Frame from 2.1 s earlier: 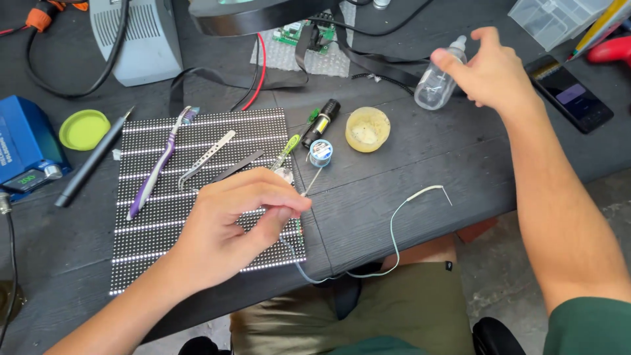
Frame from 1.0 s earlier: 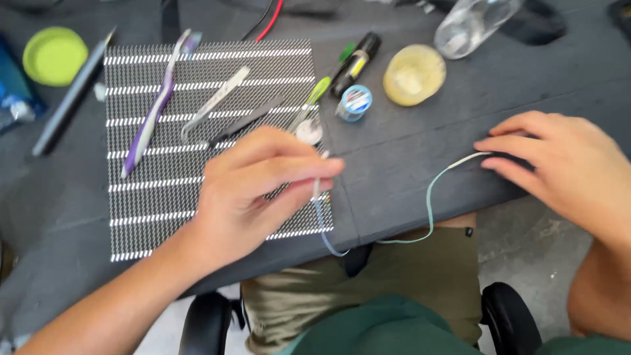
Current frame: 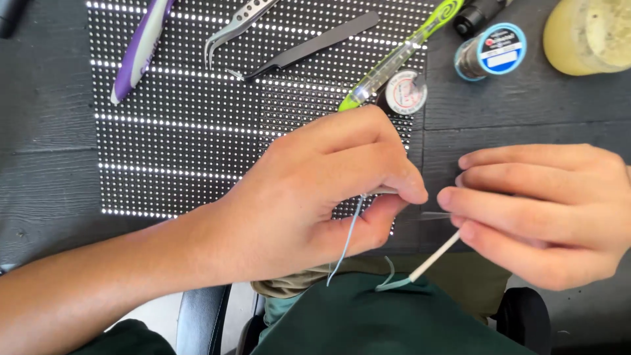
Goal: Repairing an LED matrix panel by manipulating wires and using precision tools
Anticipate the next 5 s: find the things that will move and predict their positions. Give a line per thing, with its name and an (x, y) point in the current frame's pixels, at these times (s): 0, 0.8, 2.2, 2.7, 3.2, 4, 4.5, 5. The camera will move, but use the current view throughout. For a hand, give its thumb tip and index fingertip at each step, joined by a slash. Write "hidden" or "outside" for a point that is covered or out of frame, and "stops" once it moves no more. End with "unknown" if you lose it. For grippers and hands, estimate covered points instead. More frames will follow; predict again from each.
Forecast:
light blue jumper wire with white-sleeved needle probes: (383, 287) (352, 237) (345, 230) (346, 231) (347, 229) stops
left hand: (397, 191)/(419, 195) (386, 166)/(396, 173) (368, 158)/(361, 175) (370, 163)/(360, 176) (375, 167)/(360, 178) (373, 161)/(356, 177) (379, 167)/(359, 181) (381, 172)/(360, 184)
right hand: (471, 224)/(467, 223) (457, 221)/(434, 210) (428, 191)/(409, 183) (426, 189)/(409, 184) (428, 188)/(411, 183) stops

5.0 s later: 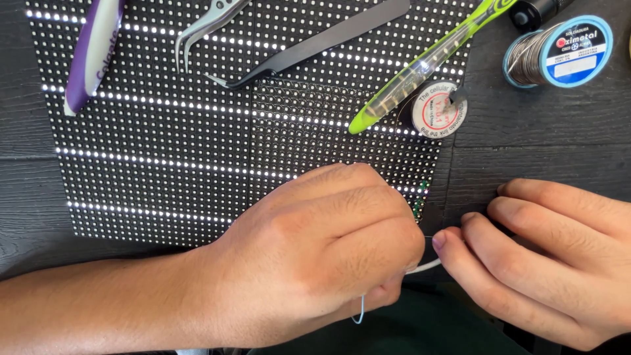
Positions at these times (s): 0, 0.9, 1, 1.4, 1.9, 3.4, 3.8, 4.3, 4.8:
right hand: (470, 247)/(446, 236) (470, 242)/(445, 235) (468, 241)/(447, 236) (468, 240)/(445, 235) (468, 242)/(446, 235) (462, 237)/(445, 233) stops

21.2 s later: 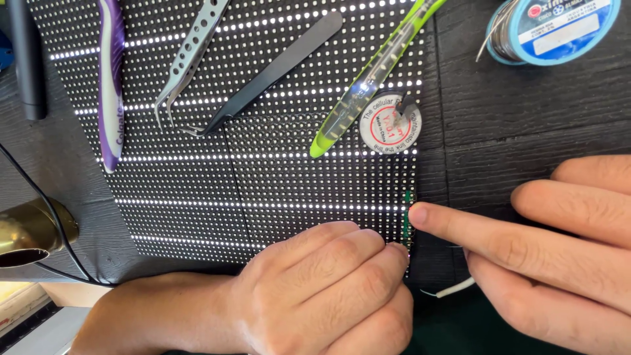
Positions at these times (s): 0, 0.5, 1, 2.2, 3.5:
light blue jumper wire with white-sleeved needle probes: (430, 294) (397, 305) (328, 318) (263, 333) (270, 322)
left hand: (398, 276)/(387, 293) (370, 282)/(367, 285) (284, 279)/(296, 292) (229, 283)/(234, 297) (254, 270)/(249, 286)

